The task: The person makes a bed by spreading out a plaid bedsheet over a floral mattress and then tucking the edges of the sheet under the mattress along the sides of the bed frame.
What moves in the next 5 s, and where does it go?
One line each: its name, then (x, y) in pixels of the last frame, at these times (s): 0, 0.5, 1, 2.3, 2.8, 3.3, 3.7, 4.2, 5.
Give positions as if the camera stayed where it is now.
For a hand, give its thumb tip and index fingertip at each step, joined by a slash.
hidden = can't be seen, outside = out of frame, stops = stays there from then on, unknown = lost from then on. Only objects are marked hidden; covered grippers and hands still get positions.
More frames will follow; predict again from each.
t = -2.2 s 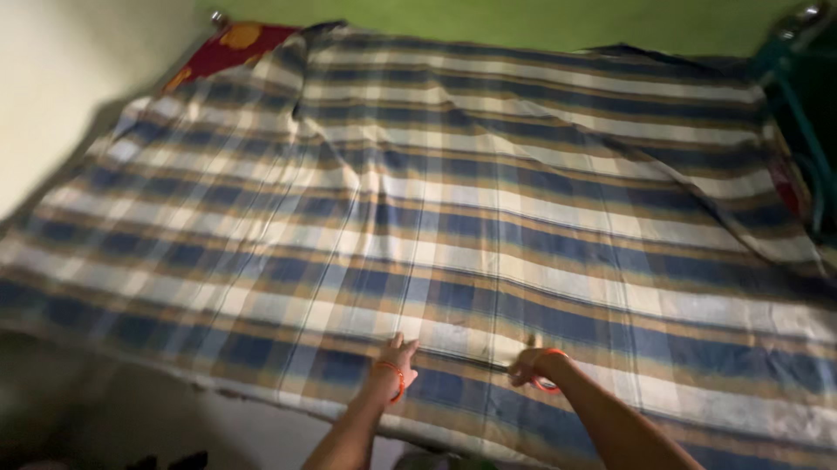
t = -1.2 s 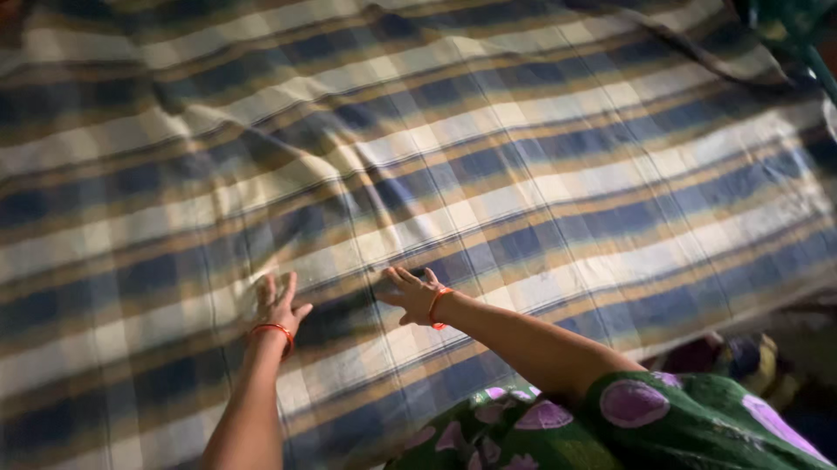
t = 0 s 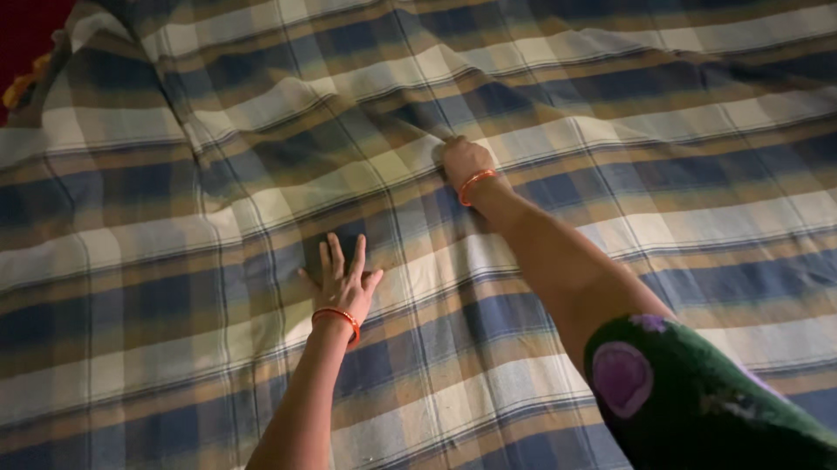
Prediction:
blue, tan and white plaid bedsheet: (458, 202) (464, 210) (464, 224) (425, 366) (401, 375) (405, 417) (422, 388) (461, 280) (466, 262)
left hand: (381, 270)/(360, 234) (385, 283)/(363, 247) (397, 290)/(374, 249) (223, 246)/(213, 241) (229, 238)/(224, 254) (251, 243)/(241, 263) (275, 236)/(270, 236) (329, 303)/(315, 270) (322, 258)/(302, 228)
right hand: (452, 166)/(454, 155) (509, 170)/(505, 157) (402, 197)/(391, 182) (383, 213)/(383, 199) unknown

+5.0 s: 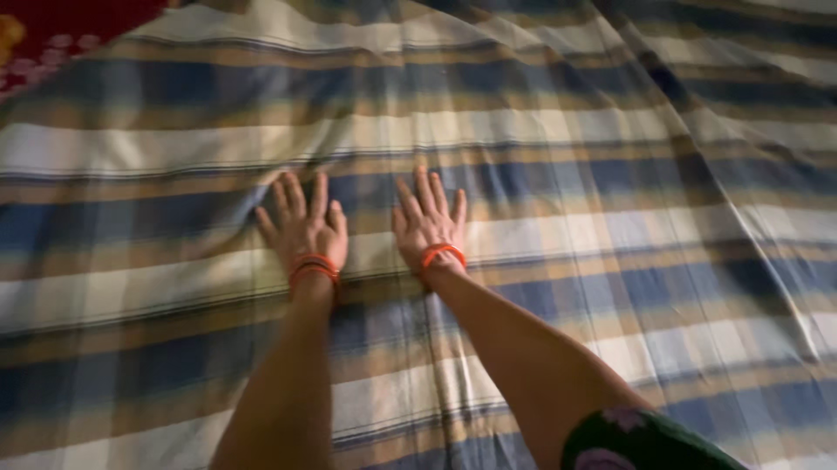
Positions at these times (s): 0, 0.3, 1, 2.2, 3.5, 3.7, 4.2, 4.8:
blue, tan and white plaid bedsheet: (484, 222) (424, 184) (436, 175) (394, 191) (436, 188) (459, 185) (461, 185) (450, 208)
left hand: (334, 203)/(317, 169) (306, 221)/(289, 188) (293, 243)/(280, 209) (215, 257)/(224, 231) (273, 195)/(282, 199) (219, 163)/(226, 158) (275, 147)/(272, 153) (209, 223)/(218, 222)
right hand: (397, 211)/(402, 176) (370, 228)/(377, 193) (356, 250)/(366, 216) (288, 299)/(330, 239) (307, 336)/(325, 246) (299, 338)/(320, 246) (290, 340)/(313, 247) (318, 202)/(330, 201)

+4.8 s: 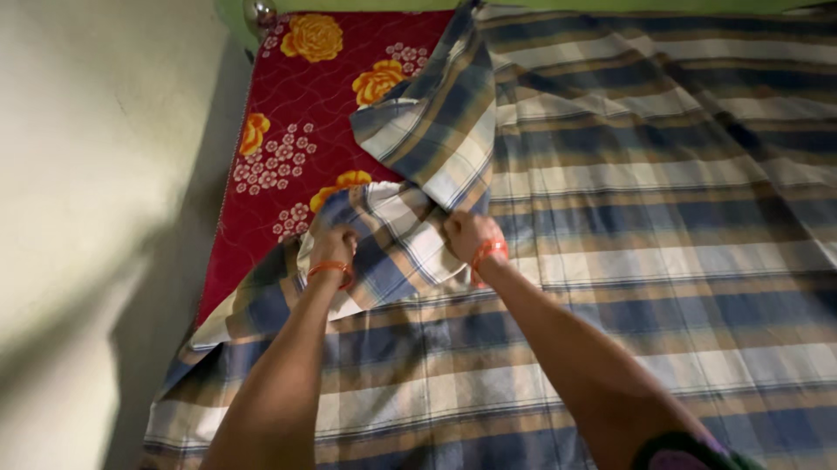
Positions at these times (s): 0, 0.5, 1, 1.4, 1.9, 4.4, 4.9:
blue, tan and white plaid bedsheet: (556, 235) (521, 244) (493, 272) (482, 296) (502, 302) (460, 358) (486, 332)
left hand: (355, 235)/(359, 234) (325, 241)/(330, 240) (201, 236)/(215, 234) (243, 302)/(249, 291) (316, 349)/(325, 335) (220, 467)/outside outside
right hand: (450, 223)/(455, 223) (490, 135)/(503, 127) (507, 52)/(496, 56) (564, 141)/(568, 141) (483, 258)/(484, 261) (295, 195)/(297, 192) (326, 385)/(319, 365)

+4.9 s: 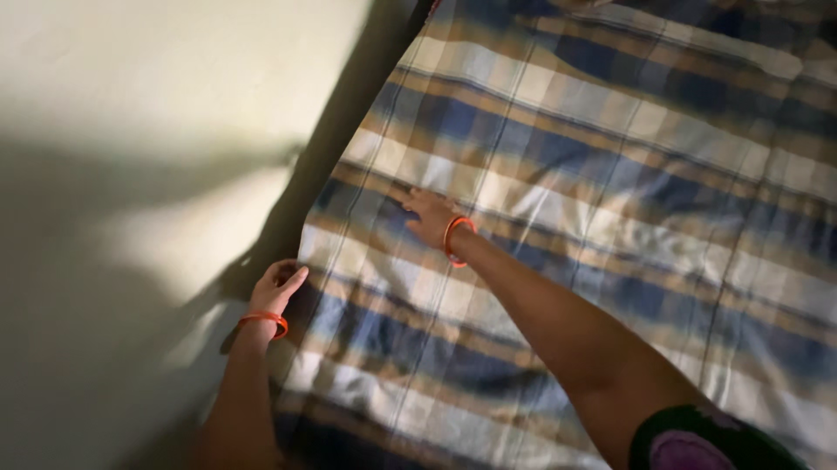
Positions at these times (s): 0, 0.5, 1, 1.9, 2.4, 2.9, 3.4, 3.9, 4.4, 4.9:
blue, tan and white plaid bedsheet: (575, 228) (596, 218) (601, 224) (607, 202) (594, 187) (584, 189) (575, 191) (565, 186) (555, 176) (552, 188)
left hand: (303, 271)/(299, 266) (318, 259)/(297, 246) (308, 263)/(292, 261) (299, 267)/(308, 274) (314, 285)/(333, 296) (320, 306)/(328, 314) (267, 255)/(280, 261) (253, 283)/(265, 289) (211, 262)/(229, 256) (203, 270)/(201, 262)
right hand: (409, 226)/(407, 208) (425, 247)/(422, 236) (425, 273)/(423, 260) (442, 349)/(428, 316) (437, 325)/(428, 297) (436, 330)/(428, 302) (438, 328)/(432, 304) (413, 318)/(407, 295) (375, 298)/(372, 279) (378, 288)/(376, 270)

